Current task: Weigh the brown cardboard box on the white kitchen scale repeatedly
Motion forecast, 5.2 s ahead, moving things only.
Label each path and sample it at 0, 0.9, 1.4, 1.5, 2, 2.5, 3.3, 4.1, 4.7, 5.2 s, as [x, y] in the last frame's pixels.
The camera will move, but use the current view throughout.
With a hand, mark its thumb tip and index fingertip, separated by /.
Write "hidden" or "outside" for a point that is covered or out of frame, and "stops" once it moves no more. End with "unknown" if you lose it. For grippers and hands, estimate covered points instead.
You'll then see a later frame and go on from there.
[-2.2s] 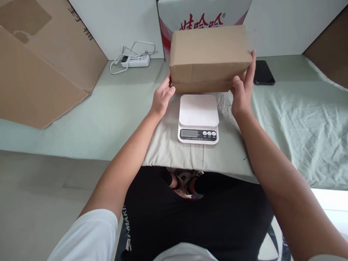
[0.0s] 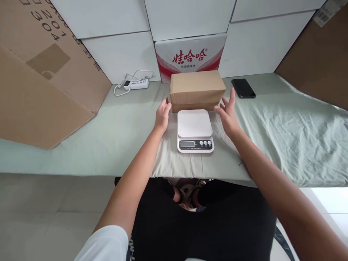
small brown cardboard box: [197, 90] [197, 90] [194, 90] [194, 90] [195, 91] [195, 91] [195, 91] [195, 91] [204, 92] [205, 106]
left hand: [171, 101]/[170, 95] [168, 102]/[166, 94] [171, 101]/[175, 97] [170, 102]/[175, 97] [170, 101]/[175, 98] [170, 101]/[175, 99] [168, 101]/[170, 95] [173, 100]/[176, 93] [168, 122]/[167, 100] [169, 131]/[170, 111]
right hand: [214, 109]/[231, 88] [206, 130]/[221, 109] unknown

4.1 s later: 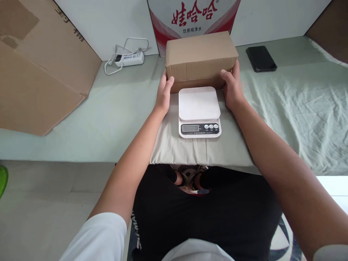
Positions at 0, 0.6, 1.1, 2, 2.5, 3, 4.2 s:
small brown cardboard box: [201, 62] [216, 53] [214, 77] [212, 77] [215, 78] [215, 77] [202, 60]
left hand: [173, 74]/[176, 66] [166, 99]/[165, 72] [168, 111]/[170, 87] [169, 109]/[168, 87] [170, 110]/[170, 87] [171, 111]/[169, 87] [170, 71]/[174, 70]
right hand: [221, 74]/[223, 53] [239, 95]/[278, 33] [237, 112]/[261, 67] [243, 106]/[260, 68] [242, 105]/[263, 69] [242, 102]/[266, 64] [216, 67]/[231, 41]

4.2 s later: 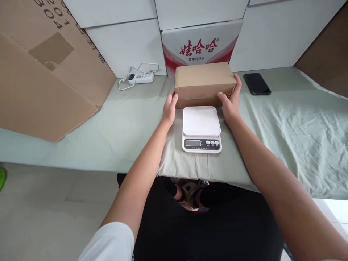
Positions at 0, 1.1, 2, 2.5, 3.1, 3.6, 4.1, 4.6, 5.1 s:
right hand: [217, 90]/[229, 71] [216, 124]/[230, 98] [207, 137]/[220, 109] unknown

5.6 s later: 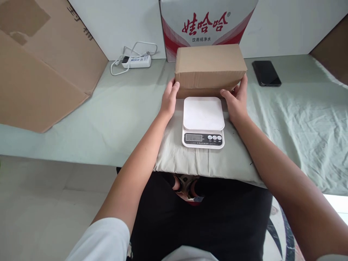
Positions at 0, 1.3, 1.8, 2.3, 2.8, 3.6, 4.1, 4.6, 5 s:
small brown cardboard box: [209, 70] [227, 88] [224, 95] [225, 95] [225, 94] [224, 94] [220, 50] [210, 72] [210, 70]
left hand: [178, 78]/[181, 77] [168, 125]/[175, 103] [168, 123]/[174, 103] [168, 124]/[174, 103] [163, 122]/[168, 100] [166, 119]/[174, 102] [169, 71]/[178, 66] [173, 77]/[180, 79] [174, 78]/[179, 79]

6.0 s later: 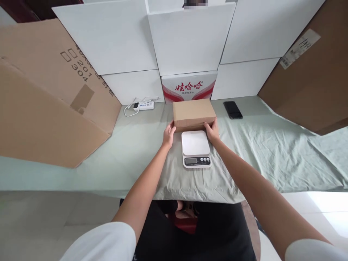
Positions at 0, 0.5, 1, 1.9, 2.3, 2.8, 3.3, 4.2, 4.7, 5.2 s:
small brown cardboard box: [194, 115] [194, 115] [194, 115] [195, 114] [195, 113] [195, 114] [195, 114] [195, 115] [199, 113] [210, 132]
left hand: [175, 125]/[175, 119] [177, 126]/[175, 118] [177, 125]/[175, 117] [177, 123]/[177, 118] [177, 122]/[176, 118] [177, 121]/[176, 117] [178, 122]/[177, 117] [178, 123]/[177, 117] [178, 126]/[176, 117] [177, 154]/[178, 140]
right hand: [204, 122]/[208, 116] [204, 122]/[208, 116] [205, 122]/[208, 113] [206, 120]/[214, 107] [208, 119]/[213, 106] [206, 118]/[213, 105] [206, 119]/[213, 107] [207, 121]/[214, 107] [214, 125]/[223, 106] [227, 150]/[237, 125]

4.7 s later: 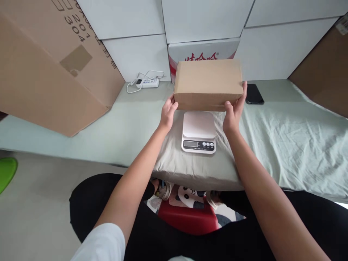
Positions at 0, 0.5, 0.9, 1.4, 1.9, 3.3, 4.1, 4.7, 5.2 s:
small brown cardboard box: [208, 86] [219, 104] [208, 109] stops
left hand: [179, 98]/[180, 91] [174, 129]/[178, 116] [174, 127]/[177, 114] [174, 126]/[178, 114] [164, 120]/[167, 110] [166, 131]/[167, 121] [172, 131]/[167, 121] stops
right hand: [226, 101]/[242, 78] [241, 129]/[261, 97] [226, 129]/[243, 104] [226, 131]/[242, 107] [239, 128]/[252, 108] [244, 130]/[234, 132] stops

